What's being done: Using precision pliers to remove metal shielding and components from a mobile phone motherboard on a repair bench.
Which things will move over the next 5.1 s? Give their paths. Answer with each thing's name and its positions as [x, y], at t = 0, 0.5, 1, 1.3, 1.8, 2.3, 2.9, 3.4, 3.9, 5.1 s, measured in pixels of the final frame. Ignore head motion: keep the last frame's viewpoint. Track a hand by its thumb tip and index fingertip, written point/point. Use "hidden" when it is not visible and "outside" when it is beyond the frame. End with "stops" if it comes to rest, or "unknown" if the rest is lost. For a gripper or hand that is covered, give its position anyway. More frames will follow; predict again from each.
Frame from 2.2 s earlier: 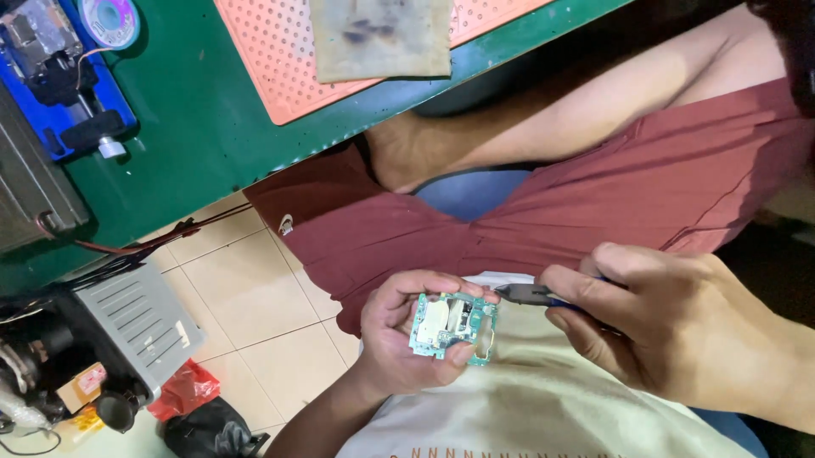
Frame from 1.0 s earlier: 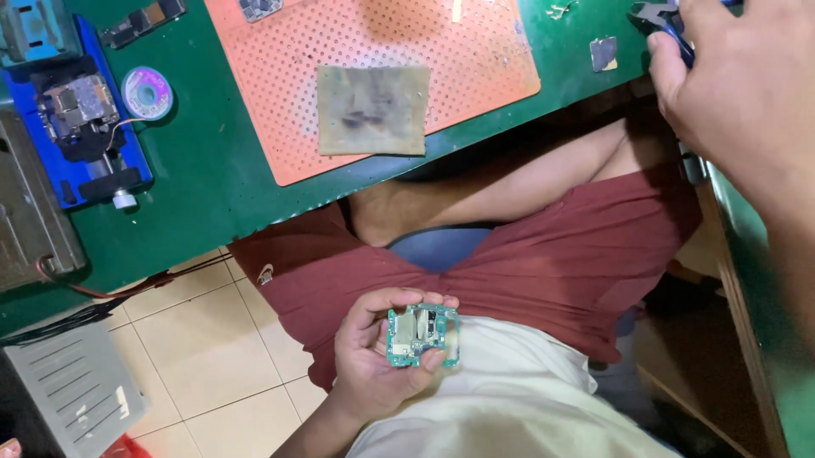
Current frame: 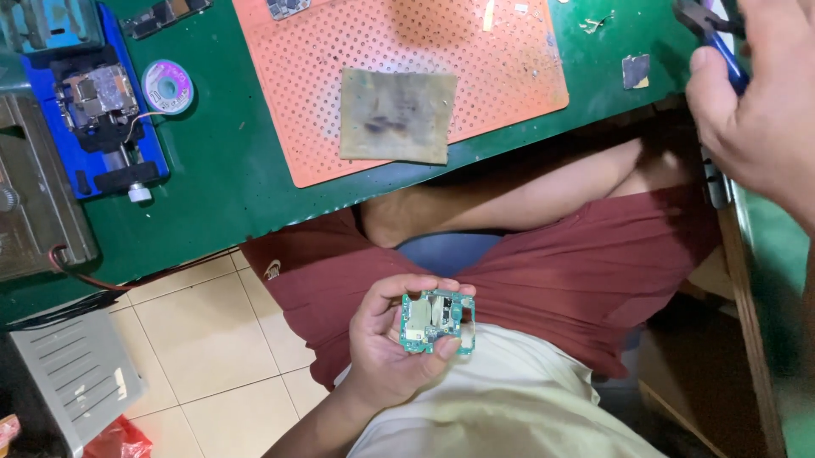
green phone motherboard: [437, 322] [445, 323] [446, 326] [446, 326] [445, 328] [436, 312] [440, 349] [435, 352] [379, 210] [404, 70]
blue-handled cutting pliers: [573, 223] [511, 303] [514, 304] [514, 306] [515, 308] [515, 326] [622, 200] [675, 20] outside [658, 7]
metal tweezers: hidden hidden hidden hidden hidden hidden hidden hidden outside [692, 58]
left hand: [456, 348]/[430, 287] [464, 348]/[435, 286] [464, 352]/[435, 289] [464, 355]/[434, 290] [463, 357]/[433, 292] [456, 342]/[429, 284] [453, 380]/[428, 314] [453, 386]/[421, 317] [376, 245]/[375, 162] [389, 65]/[409, 43]

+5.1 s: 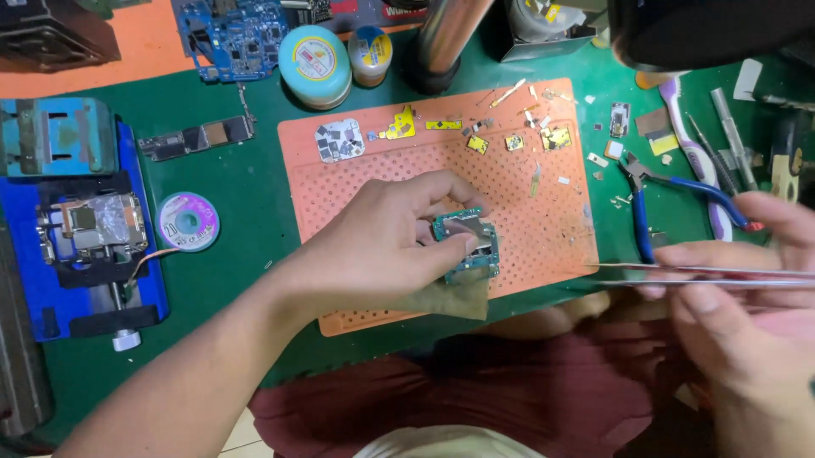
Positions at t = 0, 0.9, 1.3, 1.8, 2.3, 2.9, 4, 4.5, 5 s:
green phone motherboard: [469, 247] [453, 233] [452, 233] [451, 234] [450, 238] stops
metal tweezers: [713, 275] [529, 312] [525, 315] [528, 311] [529, 318] [526, 317] [544, 328] stops
left hand: [459, 246]/[471, 214] [442, 223]/[440, 203] [441, 224]/[439, 202] [440, 226]/[438, 201] [438, 230]/[437, 206] [439, 231]/[438, 205] [442, 234]/[440, 208] stops
right hand: [710, 292]/[747, 216] [528, 310]/[535, 306] [526, 304]/[524, 303] [534, 301]/[532, 300] [534, 319]/[531, 295] [528, 313]/[529, 302] [545, 329]/[555, 317] [535, 322]/[548, 306] [540, 323]/[548, 311]

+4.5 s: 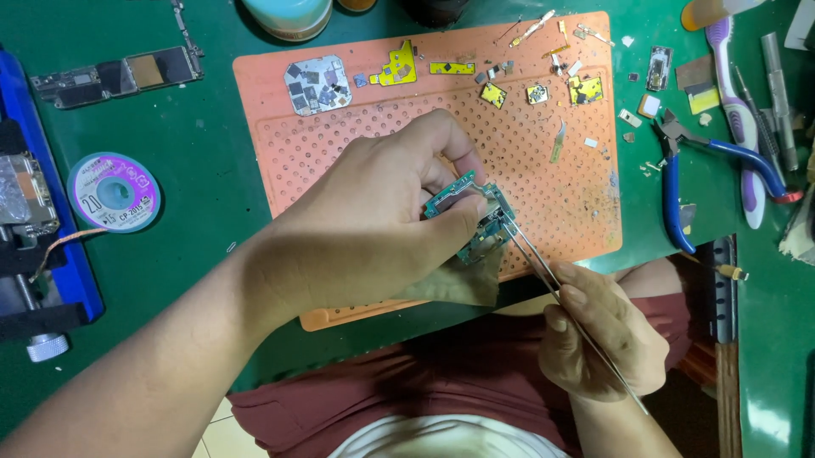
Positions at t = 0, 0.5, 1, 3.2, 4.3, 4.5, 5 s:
metal tweezers: [572, 314] [572, 314] [574, 317] outside stops
green rubber air blower: hidden hidden hidden outside [654, 259] [653, 238] [666, 244]
left hand: [469, 211]/[462, 179] [468, 208]/[463, 177] [471, 210]/[464, 177] [485, 206]/[492, 175] [483, 205]/[492, 179] [479, 203]/[492, 172] [487, 209]/[501, 178]
right hand: [558, 309]/[574, 292] [563, 310]/[573, 297] [561, 308]/[575, 299] outside [795, 189]/[695, 242] outside/[685, 192] [802, 154]/[689, 202]

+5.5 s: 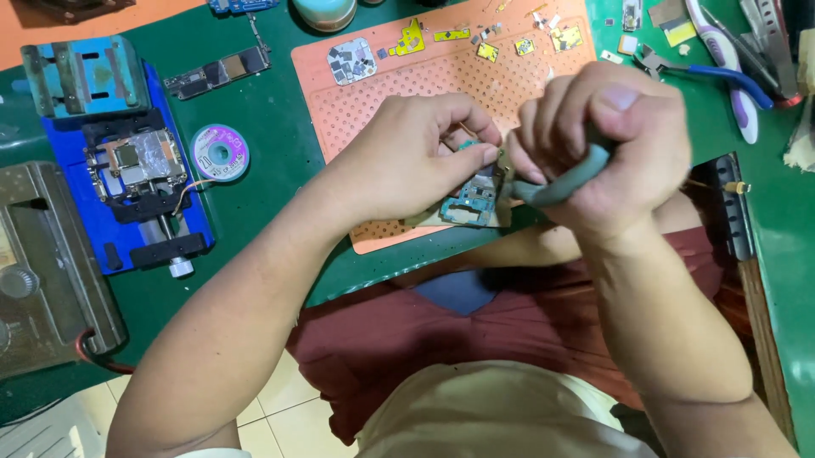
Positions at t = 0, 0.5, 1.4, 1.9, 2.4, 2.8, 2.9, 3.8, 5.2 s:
green phone motherboard: [472, 188] [473, 189] [451, 205] [457, 199] [465, 198] [483, 178] [478, 183] [444, 164] [506, 110]
green rubber air blower: [569, 176] [654, 172] [523, 154] [597, 148] [624, 192] outside outside hidden outside
left hand: [480, 156]/[482, 148] [481, 156]/[485, 144] [455, 176]/[485, 118] [468, 177]/[484, 105] [466, 175]/[494, 107] [482, 168]/[535, 106] [479, 177]/[524, 102] [418, 209]/[466, 118] [488, 130]/[524, 41]
right hand: [601, 106]/[591, 143] [740, 102]/[663, 136] [573, 86]/[502, 118] [667, 52]/[594, 111] [712, 112]/[657, 172] outside outside [575, 194]/[573, 189] [755, 73]/[762, 30]

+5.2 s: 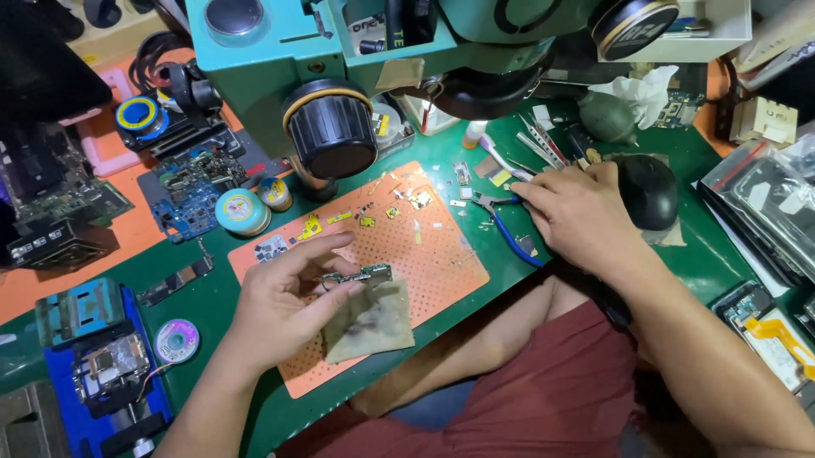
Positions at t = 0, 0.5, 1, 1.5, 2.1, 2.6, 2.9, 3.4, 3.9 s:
green phone motherboard: [357, 279] [348, 275] [348, 278] [343, 258] [343, 254] [343, 255] [349, 257] [346, 272] [343, 272]
blue-handled cutting pliers: [507, 216] [535, 198] [538, 194] [477, 24] [382, 99] stops
cream and black folding magnifier: [583, 148] [583, 148] [583, 148] hidden hidden [572, 133] [654, 126] [430, 279] [400, 303]
left hand: [351, 293]/[351, 241] [342, 291]/[337, 234] [342, 292]/[338, 235] [340, 303]/[330, 232] [335, 302]/[327, 232] [338, 301]/[325, 238] [346, 305]/[333, 241] [342, 318]/[329, 253] [338, 315]/[325, 253]
right hand: [529, 206]/[516, 184] [560, 200]/[551, 179] [564, 209]/[548, 203] [497, 86]/[500, 55] [506, 151]/[500, 157] [571, 150]/[598, 141] [630, 137]/[639, 115] [460, 299]/[447, 244] [408, 323]/[402, 267]

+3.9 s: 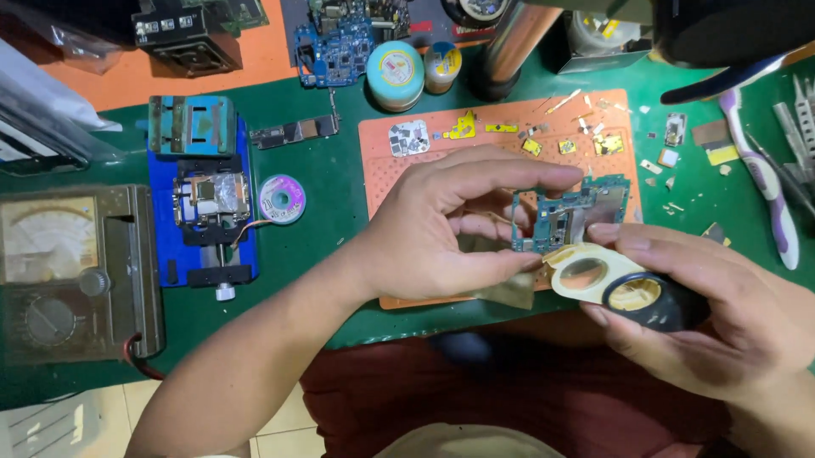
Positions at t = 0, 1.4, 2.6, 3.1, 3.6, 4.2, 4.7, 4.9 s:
green phone motherboard: [570, 216] [576, 223] [560, 212] [545, 209] [565, 195] [522, 276] [570, 284] [570, 284]
blue-handled cutting pliers: [726, 81] [726, 81] [726, 81] [726, 81] [726, 81] outside [665, 310] [752, 333]
cream and black folding magnifier: [624, 288] [639, 297] hidden outside hidden hidden [796, 177] [796, 177]
left hand: [524, 261]/[566, 182] [525, 264]/[567, 193] [511, 256]/[553, 182] [501, 256]/[545, 168] [520, 244]/[564, 160] [473, 303]/[535, 264] [625, 333]/[671, 279] [775, 361]/outside
right hand: [591, 303]/[640, 240] [606, 326]/[643, 250] unknown

